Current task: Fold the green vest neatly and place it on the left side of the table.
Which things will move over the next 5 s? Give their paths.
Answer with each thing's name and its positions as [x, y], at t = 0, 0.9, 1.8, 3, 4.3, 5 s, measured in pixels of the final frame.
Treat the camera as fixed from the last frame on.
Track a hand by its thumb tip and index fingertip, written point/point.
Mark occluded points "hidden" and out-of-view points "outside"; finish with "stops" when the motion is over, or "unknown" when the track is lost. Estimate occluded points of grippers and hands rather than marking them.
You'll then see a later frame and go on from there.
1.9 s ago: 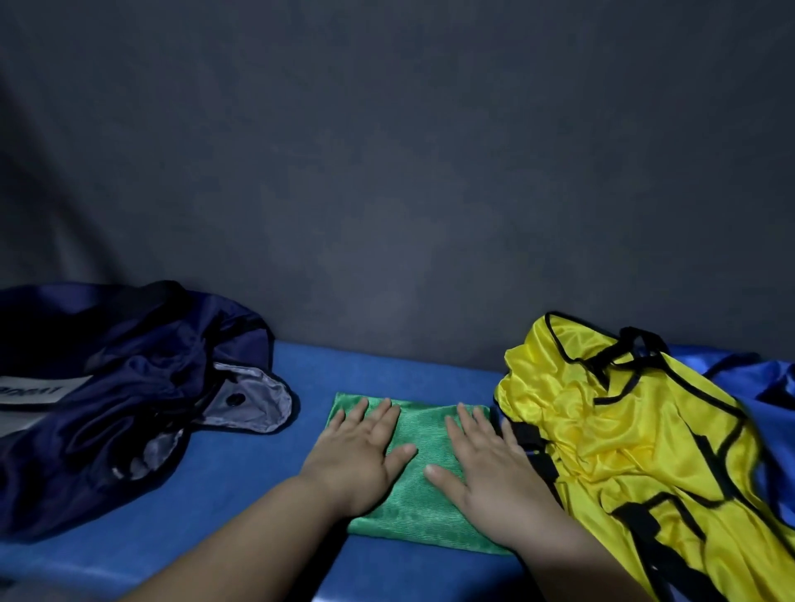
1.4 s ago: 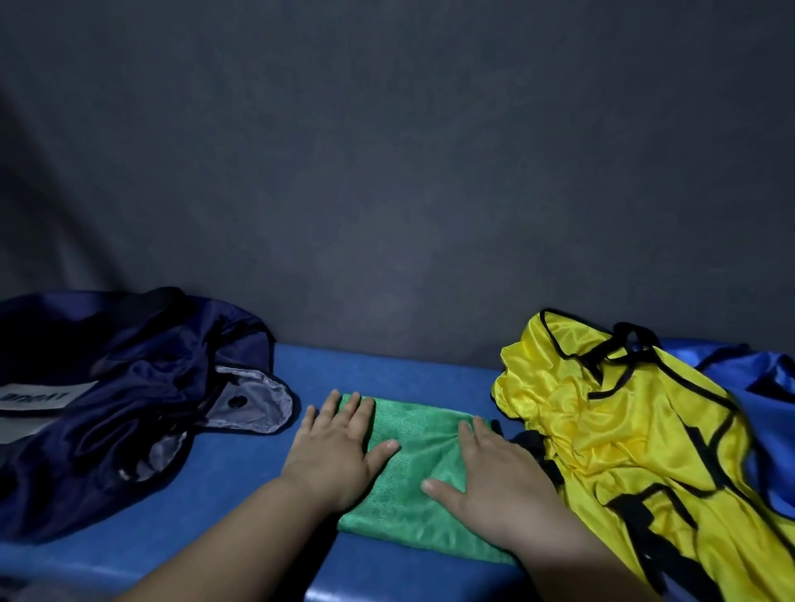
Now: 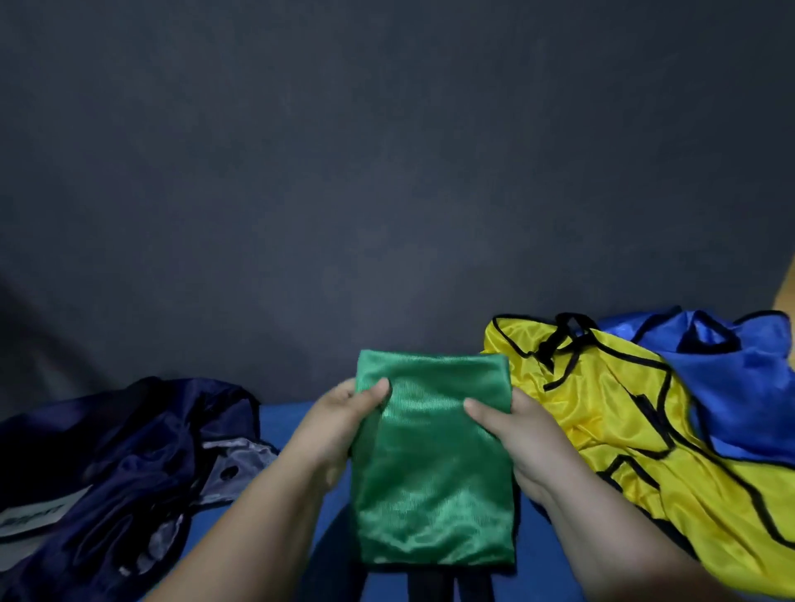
green vest: [434, 459] [416, 518] [430, 513] [422, 522] [423, 519] [419, 532]
left hand: [388, 382]/[396, 388] [381, 555]/[382, 549] [406, 554]/[428, 529] outside/[384, 506] [419, 513]/[408, 462] [381, 547]/[369, 469]
right hand: [452, 396]/[476, 383] [463, 519]/[467, 529] [458, 514]/[462, 489] [483, 591]/[456, 501] [441, 524]/[423, 461] [458, 531]/[448, 462]

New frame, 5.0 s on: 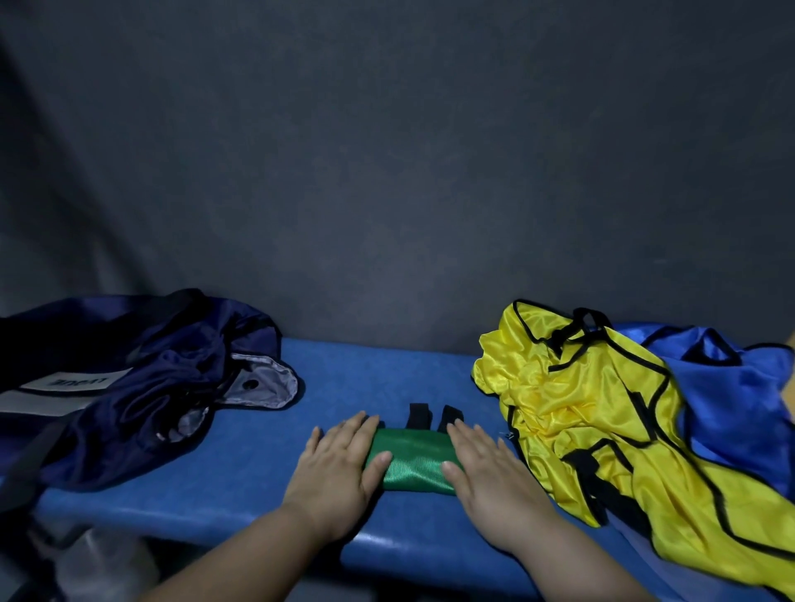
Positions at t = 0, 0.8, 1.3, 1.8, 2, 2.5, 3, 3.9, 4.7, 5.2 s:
green vest: [414, 460] [412, 459] [408, 426] [361, 361] [355, 357] [345, 351] [346, 345] stops
left hand: [384, 459]/[377, 406] [363, 425]/[336, 435] [358, 396]/[340, 386] [315, 341]/[301, 333] [313, 340]/[300, 328] [334, 352]/[336, 348] [335, 339]/[338, 319] [334, 337]/[333, 319] [334, 338]/[331, 317] [333, 345]/[338, 330]
right hand: [451, 462]/[448, 414] [451, 450]/[468, 421] [445, 429]/[454, 405] [394, 355]/[401, 332] [389, 346]/[391, 328] [366, 340]/[355, 326] [350, 353]/[368, 350] [337, 337]/[360, 335] [358, 335]/[374, 338] [367, 354]/[378, 330]

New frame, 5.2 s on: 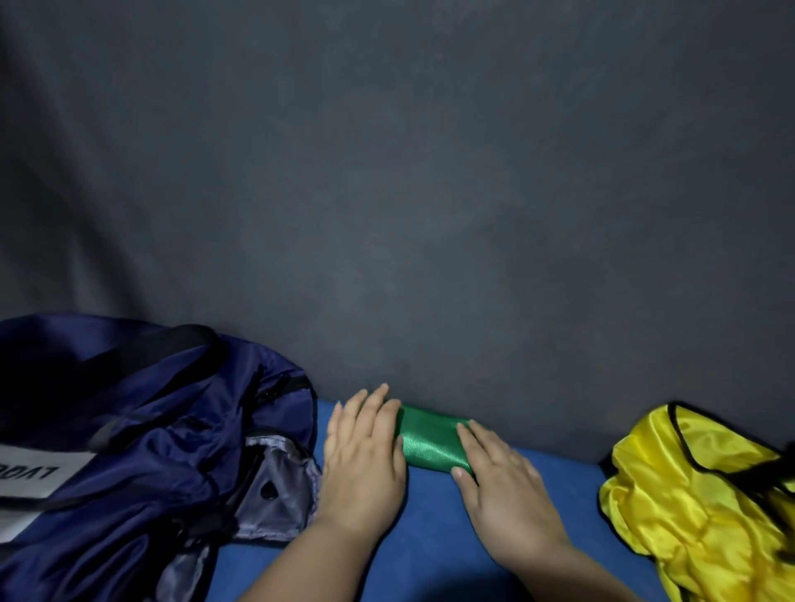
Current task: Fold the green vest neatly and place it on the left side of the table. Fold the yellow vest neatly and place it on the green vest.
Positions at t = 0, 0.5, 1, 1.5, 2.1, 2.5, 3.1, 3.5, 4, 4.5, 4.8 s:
yellow vest with black trim: [708, 509] [708, 509] [708, 509] [708, 509] [708, 509] [708, 509] [660, 589] [515, 575] [485, 571] [481, 556] [528, 541]
left hand: [401, 439]/[405, 409] [406, 430]/[396, 391] [413, 436]/[396, 394] [519, 545]/[496, 498] outside outside [741, 534]/[689, 528] [513, 523]/[478, 535] outside/[404, 528] [438, 579]/[411, 530] outside/[436, 533]
right hand: [453, 461]/[458, 413] [469, 465]/[458, 412] [457, 459]/[462, 414] [616, 595]/[589, 533] outside outside outside outside outside outside [749, 596]/[712, 596]

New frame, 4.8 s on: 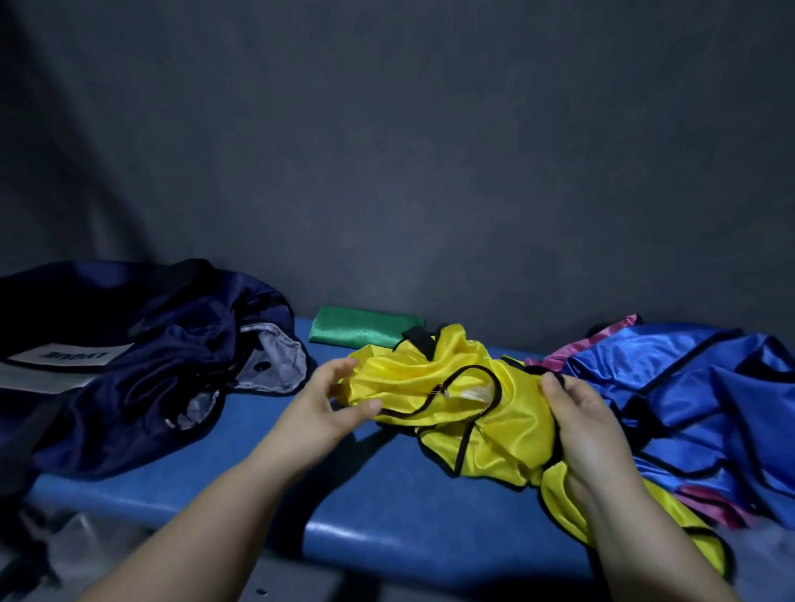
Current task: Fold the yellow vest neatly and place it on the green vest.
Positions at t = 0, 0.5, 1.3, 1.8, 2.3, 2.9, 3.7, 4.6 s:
yellow vest with black trim: [466, 416] [478, 434] [493, 438] [473, 440] [485, 443] [495, 455] [484, 462] [551, 434]
left hand: [380, 402]/[363, 362] [437, 412]/[410, 415] [408, 414]/[410, 384] [433, 416]/[424, 379] [460, 474]/[455, 395] [511, 470]/[474, 440] [480, 425]/[472, 395] [371, 380]/[367, 375]
right hand: [539, 368]/[529, 380] [533, 411]/[526, 419] [625, 382]/[610, 399] [501, 422]/[499, 490] [531, 409]/[523, 399] [519, 428]/[505, 373] [502, 430]/[508, 426] [716, 345]/[694, 337]

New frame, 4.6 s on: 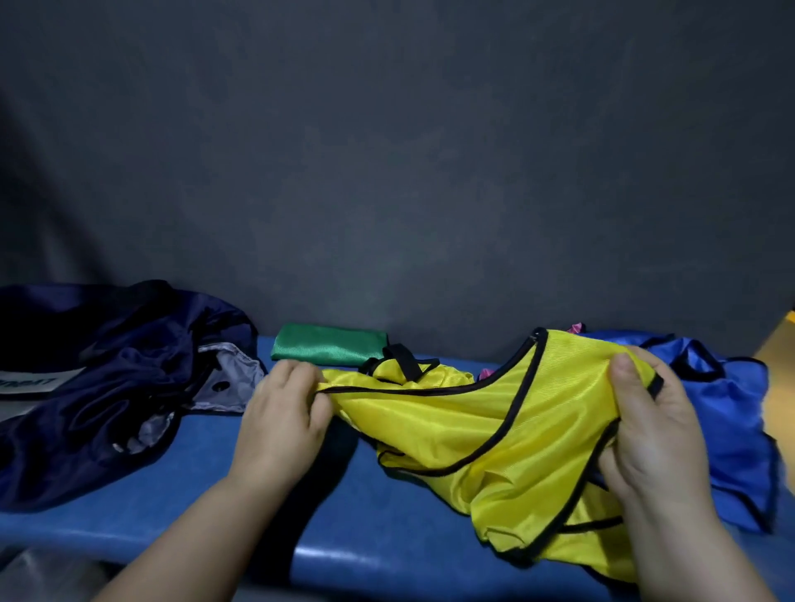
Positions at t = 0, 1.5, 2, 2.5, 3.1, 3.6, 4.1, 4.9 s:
yellow vest with black trim: [503, 441] [453, 453] [439, 456] [453, 479] [449, 470] [464, 503] [494, 572] [461, 220]
left hand: [323, 395]/[321, 391] [407, 426]/[396, 359] [379, 382]/[350, 328] [432, 463]/[429, 433] [422, 431]/[417, 380] [420, 434]/[436, 311] [358, 85]/[315, 114] unknown
right hand: [623, 349]/[612, 343] [416, 458]/[423, 449] [412, 462]/[445, 466] [453, 417]/[453, 443] [419, 482]/[436, 446] [466, 438]/[454, 433] [614, 130]/[594, 118] unknown

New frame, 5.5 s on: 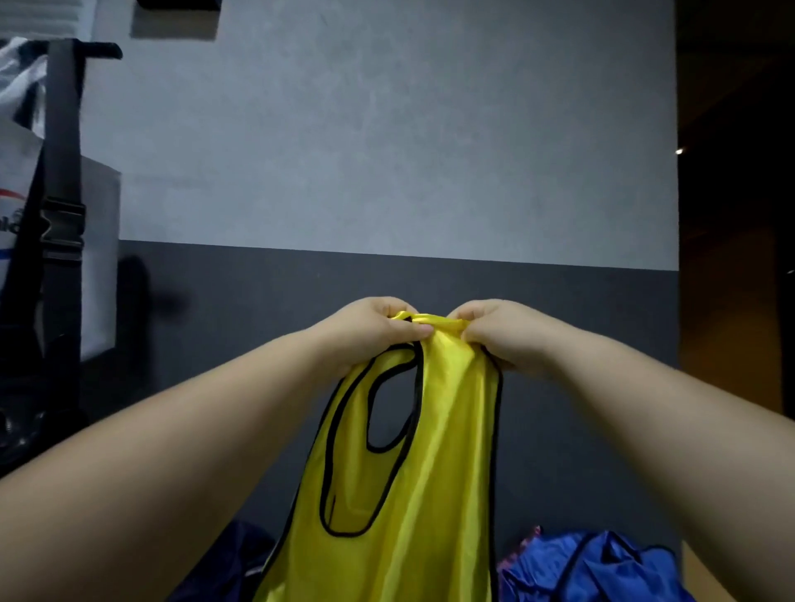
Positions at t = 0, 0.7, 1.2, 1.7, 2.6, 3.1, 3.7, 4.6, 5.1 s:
yellow vest with black trim: [410, 503] [424, 492] [450, 508] [480, 513] [449, 494] [434, 486] [437, 498] [423, 459] [449, 461]
left hand: [434, 329]/[428, 333] [280, 287]/[280, 290] [272, 312]/[288, 312] [283, 336]/[293, 337] [317, 327]/[294, 346] [295, 299]/[285, 303] [309, 304]/[312, 323] [421, 319]/[428, 337] [419, 350]/[413, 330]
right hand: [467, 341]/[439, 338] [558, 299]/[554, 299] [543, 313]/[550, 311] [560, 302]/[559, 306] [551, 309]/[553, 311] [539, 319]/[548, 320] [526, 324]/[525, 316] [403, 338]/[422, 347] [406, 326]/[455, 337]

